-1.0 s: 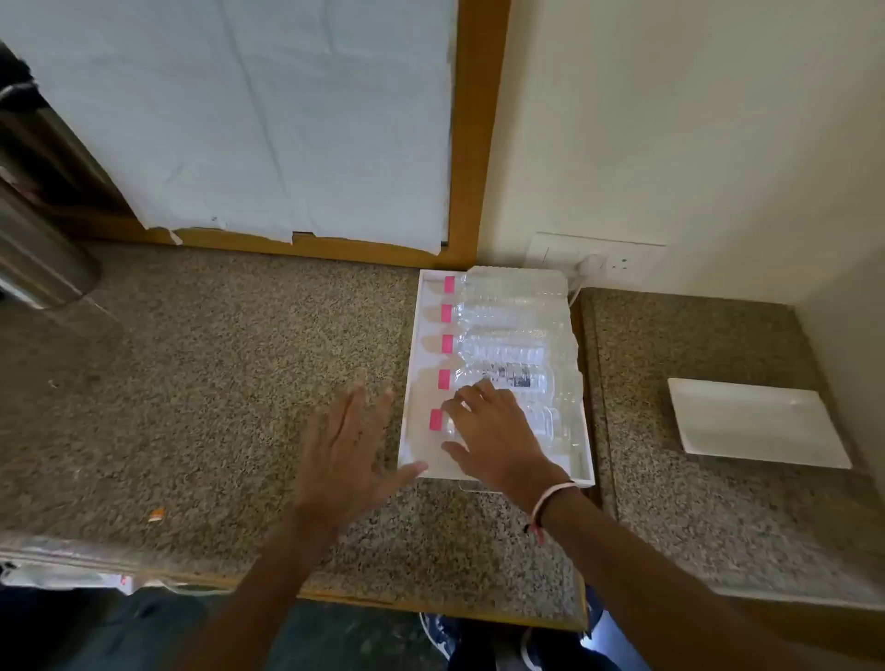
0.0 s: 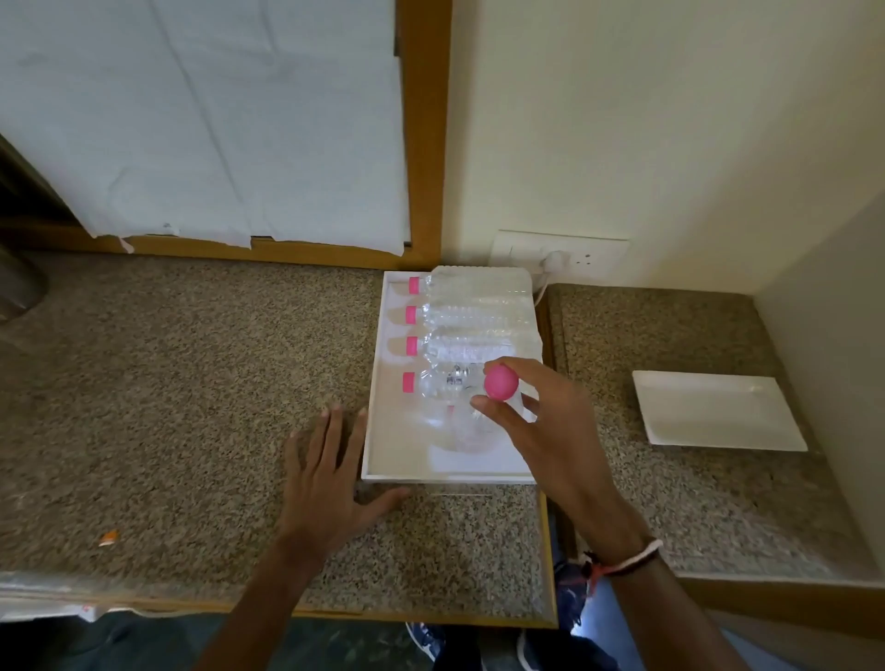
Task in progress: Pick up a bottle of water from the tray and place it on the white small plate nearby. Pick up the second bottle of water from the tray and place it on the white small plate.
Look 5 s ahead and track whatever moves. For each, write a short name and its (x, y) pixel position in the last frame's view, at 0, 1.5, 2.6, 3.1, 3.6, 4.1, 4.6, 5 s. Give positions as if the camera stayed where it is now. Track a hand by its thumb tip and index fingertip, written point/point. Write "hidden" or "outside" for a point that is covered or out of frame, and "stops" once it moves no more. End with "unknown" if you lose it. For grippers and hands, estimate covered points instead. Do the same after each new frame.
clear water bottle with pink cap: (478, 411) (718, 384) stops
clear water bottle with pink cap: (459, 379) (459, 379) (459, 379) (479, 381) (465, 382) (452, 389) (575, 346) (806, 277)
left hand: (404, 492)/(360, 421) (671, 461)/(619, 398) (526, 444)/(470, 356) (381, 498)/(338, 419) (396, 500)/(356, 423) (395, 501)/(357, 426) (458, 472)/(405, 388) (642, 445)/(591, 355)
right hand: (473, 395)/(483, 367) (741, 371)/(745, 343) (569, 386)/(583, 316) (412, 411)/(404, 379) (450, 371)/(451, 336) (454, 374)/(447, 337) (601, 324)/(601, 285) (860, 259)/(882, 215)

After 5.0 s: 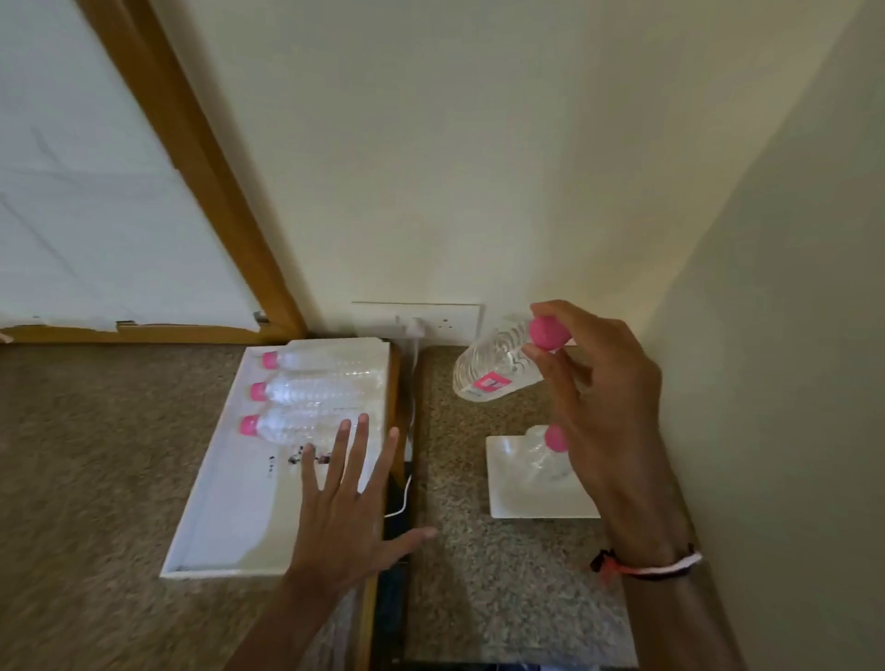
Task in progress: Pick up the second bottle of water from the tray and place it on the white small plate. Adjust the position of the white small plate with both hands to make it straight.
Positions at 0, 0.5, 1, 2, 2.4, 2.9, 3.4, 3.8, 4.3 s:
clear water bottle with pink cap: (543, 454) (543, 454) (543, 454) (572, 450) (600, 444) (654, 415) stops
clear water bottle with pink cap: (502, 361) (655, 391) (646, 423) (649, 439) (656, 441) (680, 428) stops
small white rectangular plate: (556, 477) (556, 477) (556, 477) (556, 477) (556, 477) (569, 478) (563, 480) (568, 468) (570, 457)
left hand: (434, 530)/(393, 432) (515, 537)/(468, 451) (521, 535)/(475, 461) (562, 510)/(536, 435) (557, 498)/(538, 430) (538, 511)/(512, 440) (496, 502)/(492, 478) (502, 489)/(499, 469) (503, 473)/(498, 456)
right hand: (531, 345)/(534, 304) (665, 383)/(660, 346) (644, 435)/(637, 400) (580, 489)/(613, 450) (583, 479)/(624, 446) (612, 505)/(626, 453) (646, 488)/(636, 483) (652, 479)/(641, 476) (654, 466)/(644, 470)

